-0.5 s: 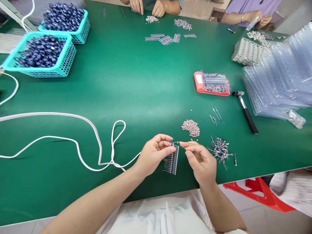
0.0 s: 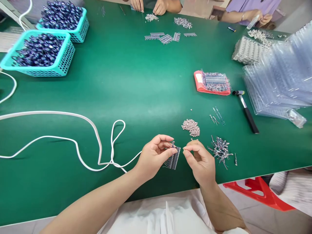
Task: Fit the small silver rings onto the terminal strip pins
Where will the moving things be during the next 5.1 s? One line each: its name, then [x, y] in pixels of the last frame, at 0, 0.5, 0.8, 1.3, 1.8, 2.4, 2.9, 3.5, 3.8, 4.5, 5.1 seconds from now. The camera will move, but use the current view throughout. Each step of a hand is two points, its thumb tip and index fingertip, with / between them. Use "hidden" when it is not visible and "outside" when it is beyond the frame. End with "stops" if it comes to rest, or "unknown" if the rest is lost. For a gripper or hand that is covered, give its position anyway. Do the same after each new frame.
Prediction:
terminal strip with wire pins: [172, 159] [174, 156] [175, 157] [176, 157] [175, 159] [173, 166] [172, 169] [172, 171] [172, 171] [173, 162] [174, 165]
small silver ring: [183, 150] [182, 151] [182, 151] [182, 152] [181, 153] [182, 161] hidden hidden hidden hidden hidden
left hand: [177, 149]/[173, 141] [178, 153]/[175, 146] [178, 153]/[175, 146] [178, 154]/[176, 150] [177, 155]/[177, 151] [179, 161]/[178, 156] [179, 163]/[179, 159] [179, 165]/[179, 162] [179, 165]/[180, 161] [179, 159]/[179, 146] [181, 157]/[177, 158]
right hand: [186, 151]/[184, 152] [185, 152]/[183, 152] [185, 152]/[183, 152] [184, 153]/[183, 153] [184, 155]/[183, 155] [182, 163]/[183, 161] [181, 166]/[182, 164] [181, 168]/[182, 166] [181, 167]/[181, 166] [183, 156]/[183, 157] [184, 159]/[182, 157]

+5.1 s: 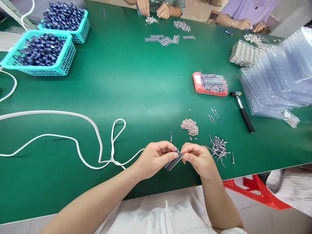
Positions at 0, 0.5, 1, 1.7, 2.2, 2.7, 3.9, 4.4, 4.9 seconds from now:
terminal strip with wire pins: [173, 162] [172, 164] [171, 166] [170, 165] [164, 160] [166, 158] stops
left hand: [180, 154]/[177, 156] [180, 154]/[176, 154] [179, 152]/[176, 152] [178, 153]/[175, 154] [174, 149]/[170, 151] [175, 147]/[171, 148] stops
right hand: [183, 156]/[181, 155] [183, 154]/[181, 153] [185, 149]/[182, 153] [181, 152]/[181, 156] [181, 151]/[177, 154] [196, 142]/[193, 139] [188, 141]/[188, 143] [191, 143]/[188, 142] [188, 143]/[188, 143]

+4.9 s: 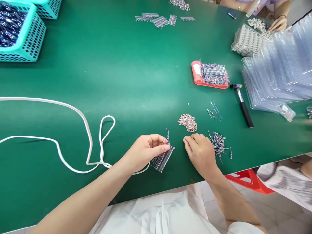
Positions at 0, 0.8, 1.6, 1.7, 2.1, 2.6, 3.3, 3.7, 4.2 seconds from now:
terminal strip with wire pins: [163, 159] [162, 159] [162, 159] [162, 159] [172, 161] [176, 165] [178, 164] [172, 157] [173, 156]
small silver ring: hidden hidden hidden hidden [179, 147] [183, 147] [182, 147] [181, 153] [180, 151]
left hand: [171, 147]/[168, 147] [171, 146]/[168, 146] [172, 147]/[168, 147] [172, 147]/[169, 147] [176, 155]/[173, 156] [178, 160]/[176, 159] [177, 161]/[177, 164] [174, 150]/[172, 150] [175, 151]/[173, 150]
right hand: [186, 140]/[186, 141] [188, 143]/[186, 141] [188, 143]/[186, 143] [189, 142]/[186, 143] [183, 150]/[178, 148] [185, 150]/[184, 147] [185, 149]/[184, 149] [183, 154]/[183, 154] [182, 153]/[181, 151]

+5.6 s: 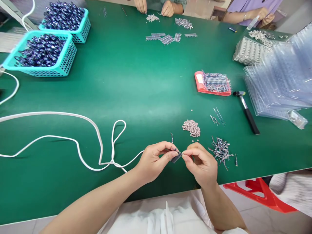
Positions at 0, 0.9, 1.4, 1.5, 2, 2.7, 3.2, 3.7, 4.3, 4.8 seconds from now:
terminal strip with wire pins: [176, 157] [174, 166] [174, 167] [173, 167] [173, 168] [175, 164] [174, 168] [171, 160] stops
left hand: [177, 152]/[178, 154] [178, 158]/[178, 163] [178, 158]/[177, 165] [177, 159]/[177, 167] [178, 160]/[177, 166] [178, 156]/[177, 160] [178, 160]/[176, 166] [175, 151]/[173, 157] stops
right hand: [184, 156]/[183, 156] [182, 163]/[180, 160] [182, 163]/[180, 161] [182, 164]/[180, 161] [181, 164]/[180, 162] [185, 159]/[184, 158] [187, 161]/[187, 164] [190, 157]/[185, 157] [197, 144]/[193, 142] [198, 146]/[192, 141]

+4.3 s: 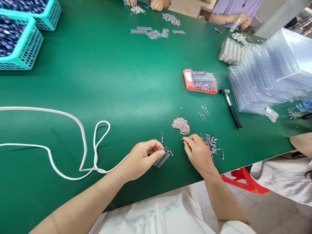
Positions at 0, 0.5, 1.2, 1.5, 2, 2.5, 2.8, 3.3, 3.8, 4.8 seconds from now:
terminal strip with wire pins: [161, 159] [162, 158] [162, 158] [168, 162] [169, 164] [167, 163] [167, 162] [165, 158] [165, 158] [164, 165]
left hand: [164, 150]/[162, 156] [165, 150]/[162, 156] [165, 151]/[164, 154] [168, 156]/[167, 158] [169, 159]/[168, 159] [168, 154]/[166, 156] [168, 154]/[166, 156] [167, 150]/[165, 151] [169, 151]/[165, 152] [167, 157]/[165, 160]
right hand: [187, 141]/[183, 140] [187, 143]/[182, 139] [184, 140]/[181, 143] [177, 151]/[175, 150] [178, 152]/[176, 149] [177, 151]/[174, 149] [177, 151]/[174, 150] [176, 152]/[174, 152] [176, 152]/[174, 152] [174, 160]/[173, 159]

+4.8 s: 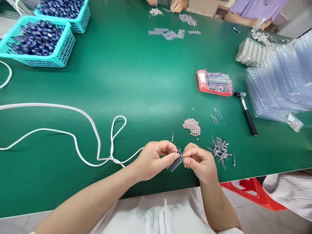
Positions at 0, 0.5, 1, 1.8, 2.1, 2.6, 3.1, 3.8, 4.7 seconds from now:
terminal strip with wire pins: [175, 163] [174, 166] [173, 167] [174, 164] [176, 158] [172, 167] [171, 159] [171, 158] [180, 159]
small silver ring: hidden hidden hidden hidden hidden [199, 140] [199, 140] [198, 140] [189, 150]
right hand: [185, 160]/[184, 158] [183, 162]/[182, 158] [183, 163]/[182, 159] [183, 159]/[182, 157] [185, 155]/[184, 154] [184, 157]/[184, 159] [204, 144]/[200, 141] [201, 142]/[197, 140] [191, 152]/[188, 152]

